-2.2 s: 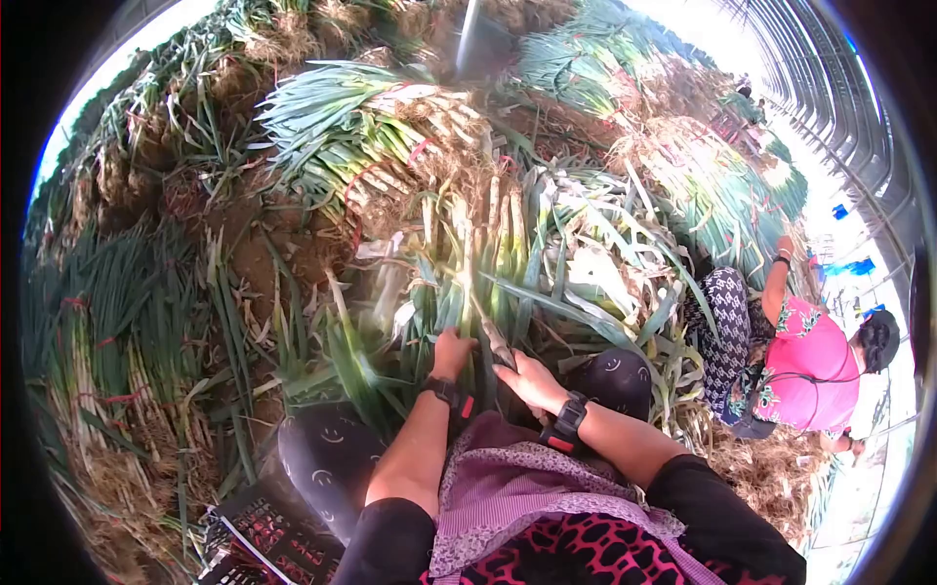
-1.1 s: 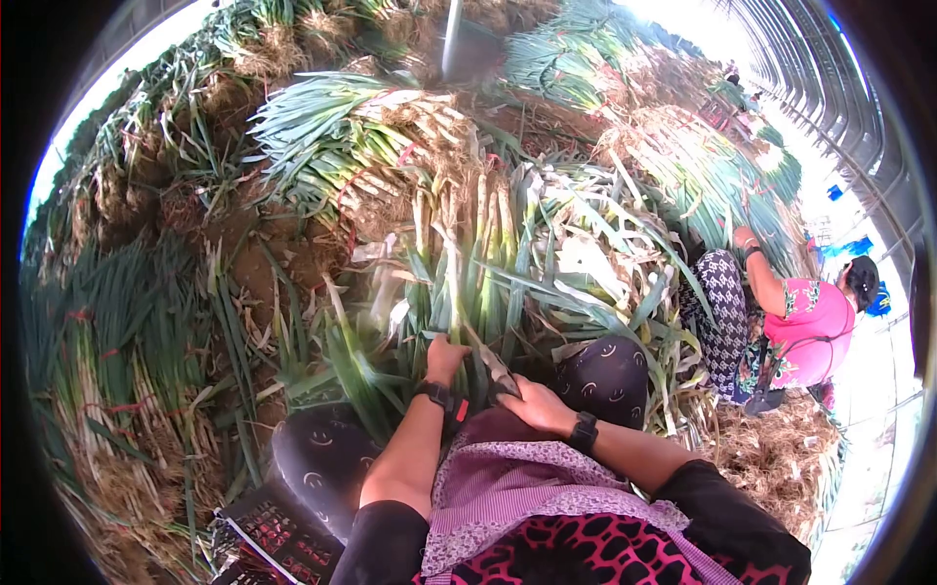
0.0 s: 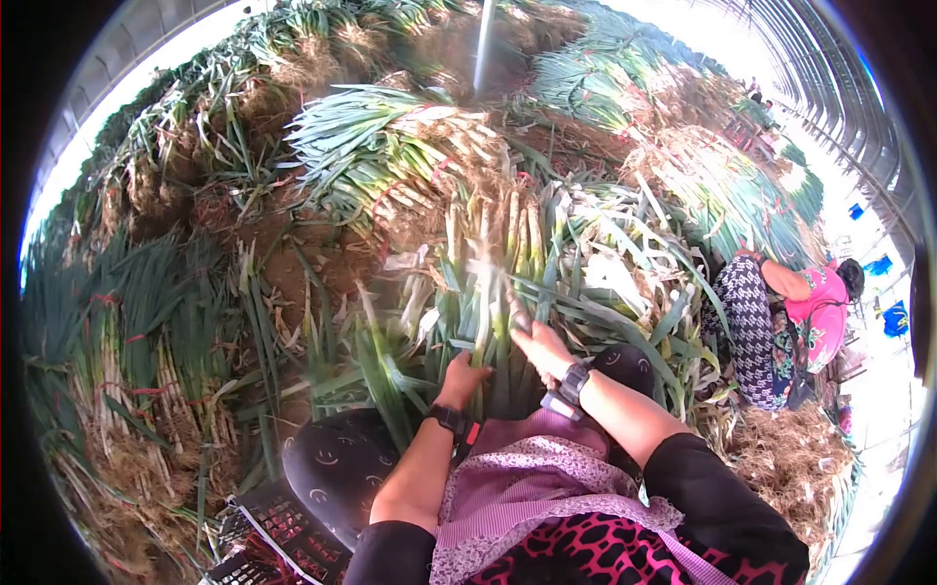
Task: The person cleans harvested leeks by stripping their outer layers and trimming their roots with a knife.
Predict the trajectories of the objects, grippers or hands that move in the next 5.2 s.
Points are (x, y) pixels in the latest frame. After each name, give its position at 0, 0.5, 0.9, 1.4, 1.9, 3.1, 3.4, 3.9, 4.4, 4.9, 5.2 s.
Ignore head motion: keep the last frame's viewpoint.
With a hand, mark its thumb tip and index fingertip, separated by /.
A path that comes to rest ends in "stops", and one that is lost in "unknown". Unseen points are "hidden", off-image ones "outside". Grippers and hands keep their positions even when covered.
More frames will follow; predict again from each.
knife-like metal peeling tool: (517, 307) (518, 256) (516, 239) (530, 238) (535, 241) (568, 359) (552, 378) (538, 348) (531, 292) (542, 294) (536, 263)
single leek: (482, 322) (357, 338) (379, 302) (379, 302) (379, 302) hidden hidden hidden hidden hidden hidden
single leek: hidden hidden hidden (456, 240) (457, 208) (526, 302) (519, 309) (513, 310) (514, 306) (470, 295) (378, 330)
left hand: (487, 370)/(478, 360) (369, 351)/(359, 351) (456, 273)/(444, 263) (455, 272)/(446, 270) (450, 257)/(438, 250) (521, 340)/(526, 326) (517, 345)/(520, 342) (515, 350)/(511, 344) (517, 350)/(513, 345) (472, 334)/(461, 320) (385, 356)/(377, 359)
right hand: (513, 332)/(524, 334) (512, 279)/(516, 276) (513, 263)/(514, 261) (527, 266)/(528, 253) (531, 266)/(533, 255) (575, 398)/(580, 379) (560, 410)/(565, 401) (540, 372)/(551, 376) (528, 313)/(540, 329) (538, 310)/(542, 322) (536, 282)/(533, 290)

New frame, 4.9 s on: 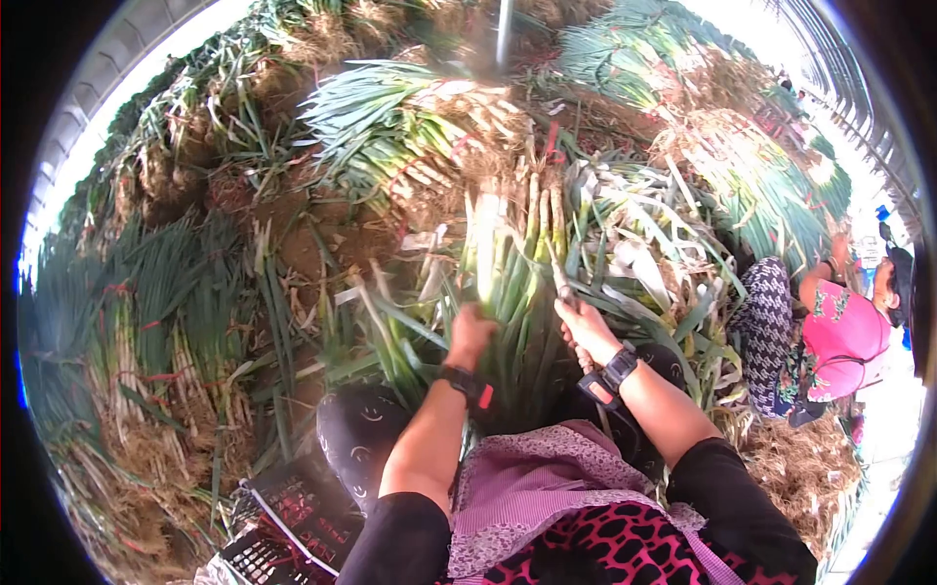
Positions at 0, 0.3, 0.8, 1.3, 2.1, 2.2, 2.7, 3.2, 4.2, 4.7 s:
knife-like metal peeling tool: (562, 285) (557, 252) (549, 221) (557, 220) (615, 282) (599, 329) (557, 385) (538, 370) (518, 297) (541, 350)
single leek: (485, 285) (390, 318) (379, 308) (379, 308) hidden hidden hidden hidden hidden hidden
single leek: hidden hidden (486, 237) (462, 223) (523, 254) (533, 282) (512, 315) (505, 312) (501, 309) (505, 318)
left hand: (488, 323)/(477, 307) (398, 342)/(391, 344) (495, 259)/(488, 258) (477, 252)/(464, 255) (523, 290)/(522, 271) (531, 318)/(531, 302) (519, 342)/(521, 333) (516, 347)/(517, 336) (523, 345)/(520, 334) (517, 341)/(508, 340)
right hand: (557, 303)/(561, 314) (556, 273)/(553, 280) (549, 243)/(548, 256) (556, 242)/(556, 251) (613, 327)/(609, 317) (599, 368)/(595, 352) (564, 421)/(574, 401) (545, 403)/(557, 392) (519, 319)/(536, 329) (543, 379)/(550, 373)

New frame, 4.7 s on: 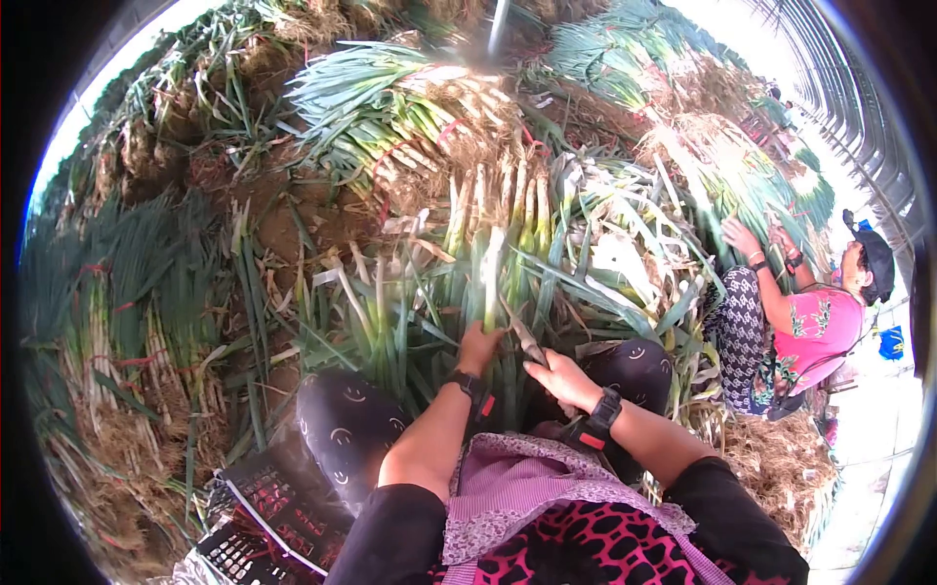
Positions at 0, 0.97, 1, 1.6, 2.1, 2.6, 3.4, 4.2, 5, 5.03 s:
knife-like metal peeling tool: (526, 338) (581, 238) (582, 239) (582, 214) (609, 233) (585, 290) (521, 324) (518, 275) (503, 255) (503, 255)
single leek: (490, 304) (396, 294) (396, 294) hidden hidden hidden hidden hidden hidden hidden
small bunch of leeks: hidden hidden hidden (531, 223) (426, 154) (468, 246) (482, 280) (479, 271) (488, 269) (493, 263)
left hand: (499, 329)/(489, 327) (512, 242)/(506, 234) (510, 239)/(502, 232) (533, 249)/(525, 238) (450, 172)/(433, 154) (482, 277)/(479, 273) (486, 302)/(473, 302) (499, 302)/(479, 289) (503, 314)/(489, 298) (504, 314)/(493, 298)
right hand: (528, 367)/(534, 361) (580, 259)/(574, 271) (580, 261)/(574, 273) (580, 236)/(574, 243) (599, 252)/(593, 254) (585, 329)/(578, 317) (525, 348)/(534, 343) (516, 293)/(527, 298) (490, 268)/(511, 251) (487, 265)/(504, 255)

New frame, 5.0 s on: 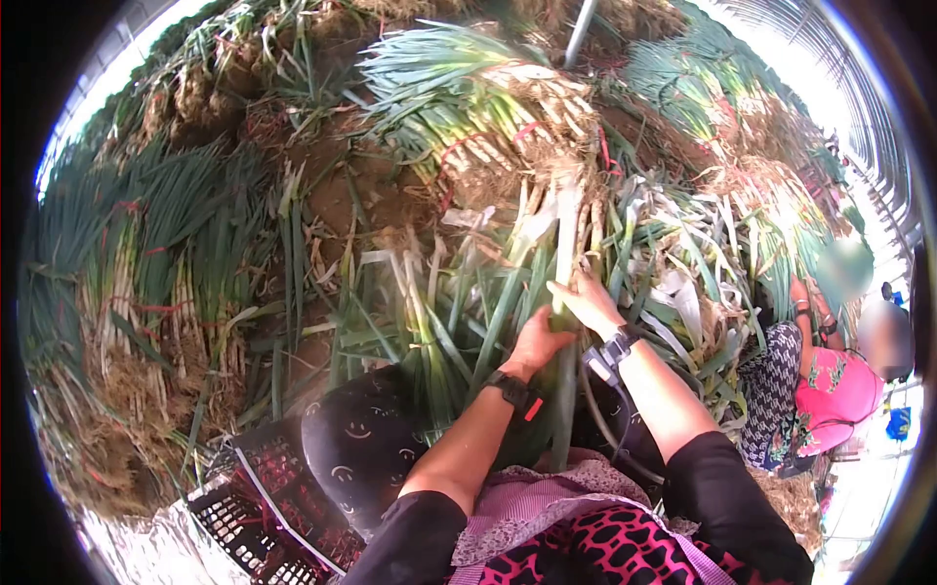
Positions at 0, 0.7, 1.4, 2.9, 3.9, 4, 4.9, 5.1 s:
small bunch of leeks: (564, 281) (564, 260) (571, 239) (750, 265) (634, 454) (643, 442) (551, 423) (545, 433)
left hand: (566, 335)/(556, 316) (461, 301)/(452, 291) (436, 300)/(427, 297) (760, 330)/(754, 223) (642, 490)/(610, 473) (635, 489)/(616, 471) (565, 440)/(558, 439) (563, 459)/(554, 457)
right hand: (559, 282)/(575, 274) (570, 232)/(562, 227) (571, 233)/(563, 229) (781, 262)/(765, 221) (553, 317)/(556, 239) (649, 345)/(639, 275) (676, 344)/(692, 292) (622, 341)/(631, 317)

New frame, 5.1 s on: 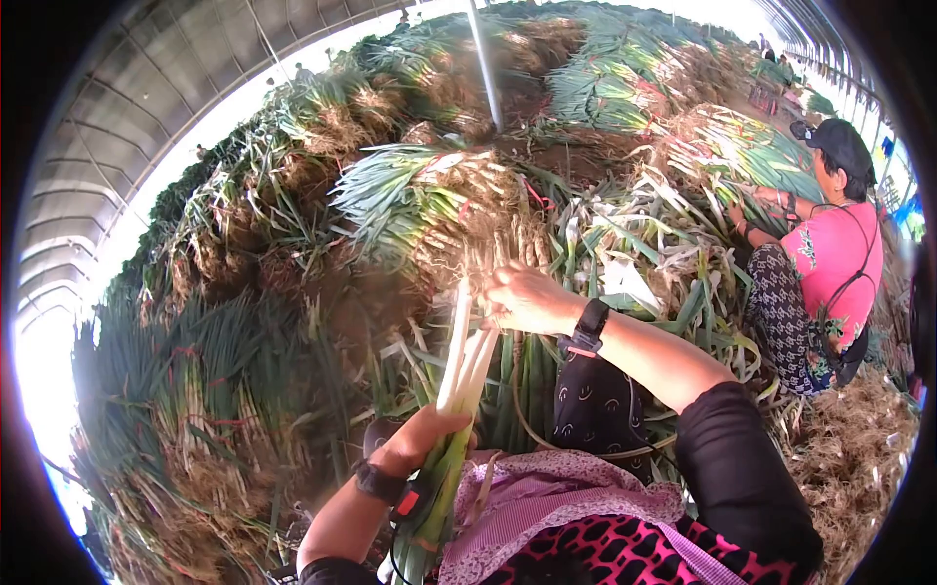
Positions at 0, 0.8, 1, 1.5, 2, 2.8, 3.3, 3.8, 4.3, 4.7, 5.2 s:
small bunch of leeks: (455, 402) (383, 401) (374, 400) (399, 413) (383, 386) (392, 395) (352, 446) (337, 474) (330, 504) outside hidden
left hand: (468, 416)/(476, 423) (396, 399)/(404, 385) (388, 394)/(398, 381) (391, 406)/(398, 399) (394, 386)/(399, 388) (400, 406)/(412, 405) (348, 484)/(361, 458) (343, 515)/(356, 485) (345, 550)/(353, 516) outside unknown
right hand: (494, 326)/(499, 308) (481, 334)/(473, 301) (492, 371)/(488, 350) (504, 424)/(527, 411) (479, 418)/(479, 366) (399, 433)/(416, 439) (377, 402)/(372, 366) (558, 283)/(549, 244) (407, 276)/(405, 278) (475, 323)/(478, 313) (408, 359)/(407, 352)

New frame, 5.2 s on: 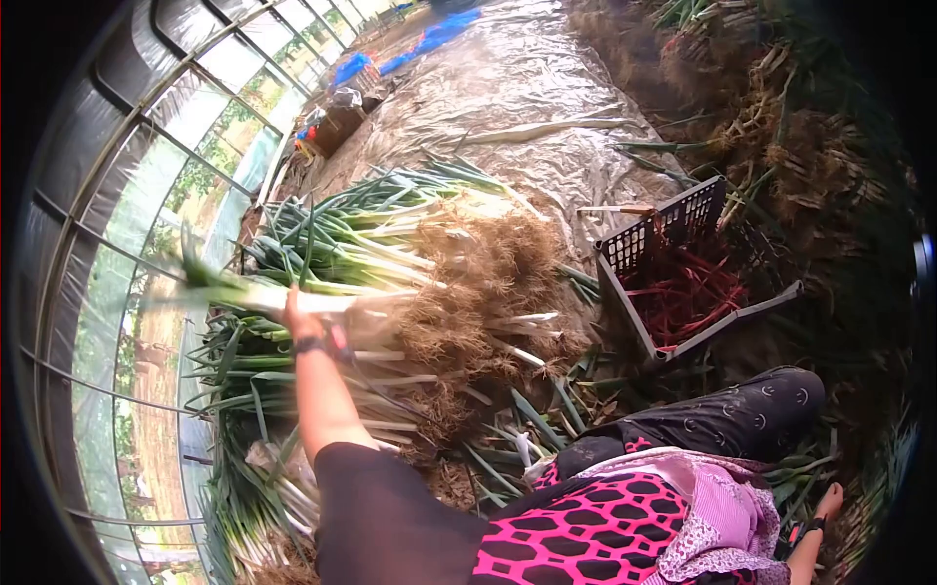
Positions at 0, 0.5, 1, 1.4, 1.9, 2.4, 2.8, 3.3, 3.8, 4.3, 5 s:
leek with loose skin: hidden hidden (785, 464) (785, 464) (790, 478) hidden hidden hidden (837, 510) (828, 508) (807, 525)
left hand: (295, 285)/(295, 285) (340, 333)/(340, 334) (756, 274)/(757, 244) (876, 454)/(885, 442) (882, 445)/(890, 437) unknown
right hand: (834, 484)/(836, 483) (833, 495)/(835, 491) (798, 517)/(795, 518) (805, 481)/(801, 487) (813, 476)/(806, 484) unknown

